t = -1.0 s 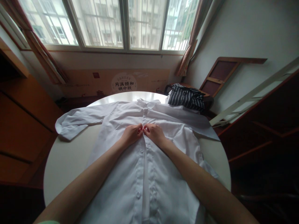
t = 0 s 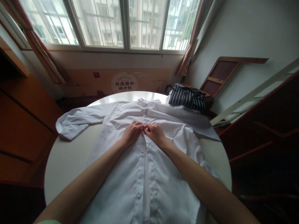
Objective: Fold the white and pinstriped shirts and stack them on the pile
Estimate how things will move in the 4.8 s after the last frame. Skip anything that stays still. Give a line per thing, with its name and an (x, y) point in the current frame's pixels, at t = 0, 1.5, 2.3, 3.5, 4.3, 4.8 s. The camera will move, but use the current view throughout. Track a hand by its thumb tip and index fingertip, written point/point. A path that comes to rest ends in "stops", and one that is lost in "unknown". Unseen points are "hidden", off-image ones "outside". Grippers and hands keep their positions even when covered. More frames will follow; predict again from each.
left hand: (142, 129)/(146, 129) (141, 128)/(144, 125) (141, 127)/(141, 126) (143, 130)/(143, 131) (146, 147)/(147, 130) (145, 156)/(142, 150)

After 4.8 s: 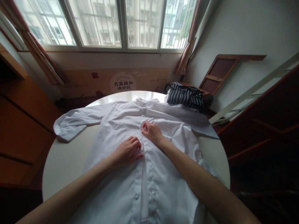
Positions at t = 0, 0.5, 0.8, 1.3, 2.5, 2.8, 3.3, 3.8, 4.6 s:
white button-up shirt: (144, 152) (143, 152) (143, 152) (144, 143) stops
left hand: (143, 155)/(141, 150) (142, 152)/(139, 150) (143, 152)/(140, 150) (144, 135)/(142, 134) (143, 135)/(141, 135) (143, 135)/(142, 135) (144, 134)/(144, 135) (143, 135)/(143, 135) (141, 135)/(142, 135)
right hand: (143, 129)/(143, 127) (141, 140)/(145, 143) (146, 155)/(148, 155) (148, 132)/(148, 134) (146, 133)/(148, 134) (146, 136)/(148, 138) (147, 132)/(146, 133) stops

